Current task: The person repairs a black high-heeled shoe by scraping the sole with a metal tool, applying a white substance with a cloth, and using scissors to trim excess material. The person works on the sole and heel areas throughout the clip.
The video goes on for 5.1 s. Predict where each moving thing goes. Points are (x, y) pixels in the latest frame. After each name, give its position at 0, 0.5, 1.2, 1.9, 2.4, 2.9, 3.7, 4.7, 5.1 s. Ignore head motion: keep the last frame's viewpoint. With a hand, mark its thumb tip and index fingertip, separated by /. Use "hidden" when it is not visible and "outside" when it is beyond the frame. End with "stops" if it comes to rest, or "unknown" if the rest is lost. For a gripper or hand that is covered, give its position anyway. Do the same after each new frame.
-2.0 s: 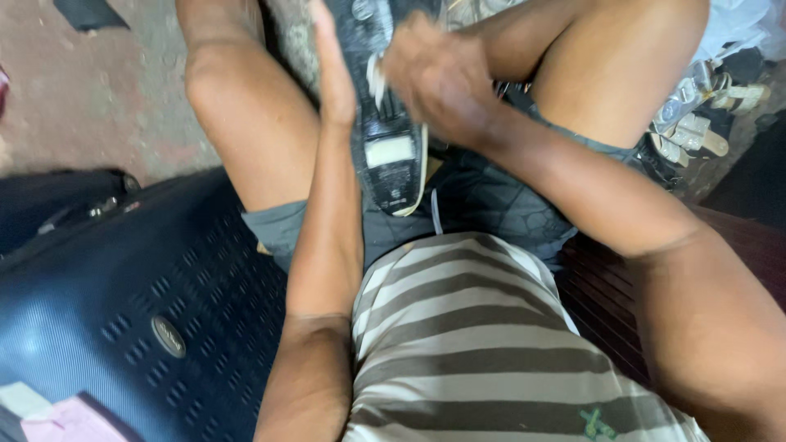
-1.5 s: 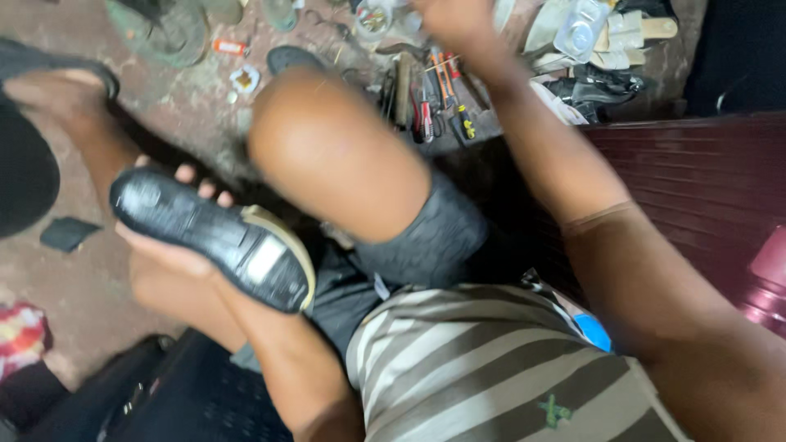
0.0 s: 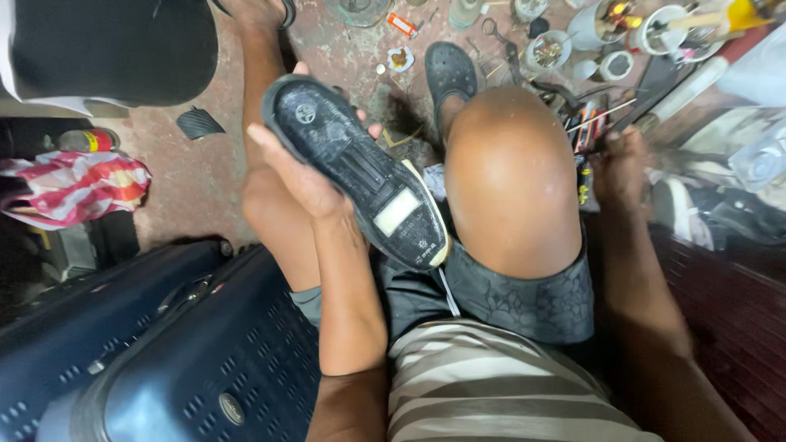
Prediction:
black shoe with cream trim: (356, 169) (361, 257) (355, 299) (388, 256) (406, 200) (409, 211) (411, 200) (417, 191) (415, 194)
thin metal scraping tool: hidden (587, 90) (415, 202) (417, 168) (402, 155) (401, 184) (372, 196) (364, 184) (354, 212)
left hand: (247, 128)/(298, 63) (264, 159)/(354, 115) (320, 178)/(389, 213) (269, 175)/(352, 125) (276, 182)/(333, 101) (273, 190)/(315, 105) (277, 193)/(310, 133) (281, 185)/(319, 127) (272, 187)/(314, 132)
right hand: (613, 124)/(613, 123) (583, 117)/(581, 78) (422, 197)/(446, 192) (442, 193)/(464, 181) (439, 183)/(423, 171) (455, 195)/(407, 178) (416, 201)/(373, 188) (392, 212)/(354, 198) (396, 217)/(354, 203)

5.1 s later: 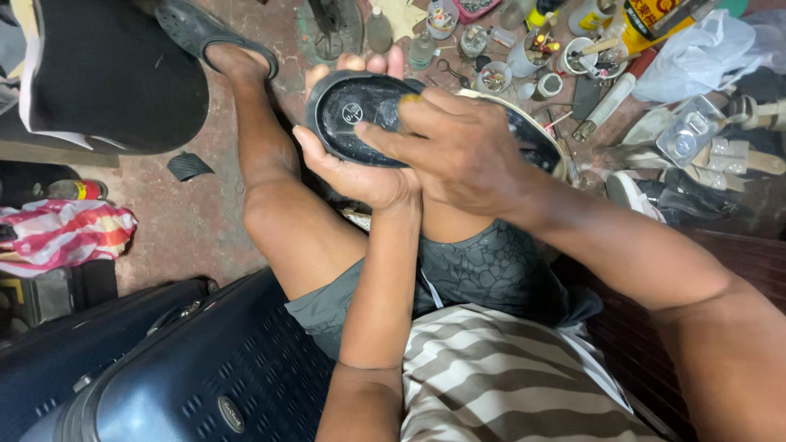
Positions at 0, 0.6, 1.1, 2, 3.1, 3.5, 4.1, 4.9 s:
thin metal scraping tool: (368, 130) (372, 126) (367, 128) (403, 160) (410, 116) (394, 133) (391, 98) (386, 88)
right hand: (405, 137)/(370, 117) (411, 139)/(374, 114) (399, 147)/(365, 120) (441, 159)/(402, 141) (445, 128)/(412, 106) (436, 152)/(392, 124) (438, 130)/(406, 104) (438, 121)/(398, 93)

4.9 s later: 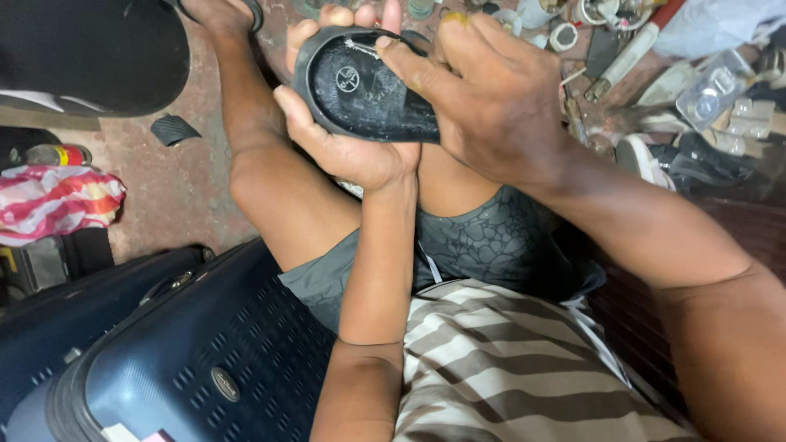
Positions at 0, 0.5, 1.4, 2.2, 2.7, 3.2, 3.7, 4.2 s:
black shoe with cream trim: (411, 92) (414, 88) (412, 89) (415, 97) (416, 95) (417, 89) (405, 106) (354, 109)
thin metal scraping tool: (371, 52) (369, 106) (358, 82) (383, 136) (392, 116) (390, 134) (440, 90) (478, 105)
left hand: (278, 93)/(321, 41) (290, 86)/(323, 47) (287, 90)/(321, 45) (276, 94)/(320, 42) (273, 97)/(325, 43) (272, 89)/(324, 40) (266, 100)/(303, 49) (210, 131)/(269, 41)
right hand: (432, 89)/(385, 58) (410, 108)/(364, 80) (391, 109)/(355, 84) (427, 135)/(376, 117) (421, 140)/(390, 116) (438, 127)/(405, 110) (474, 111)/(450, 84) (494, 124)/(486, 114)

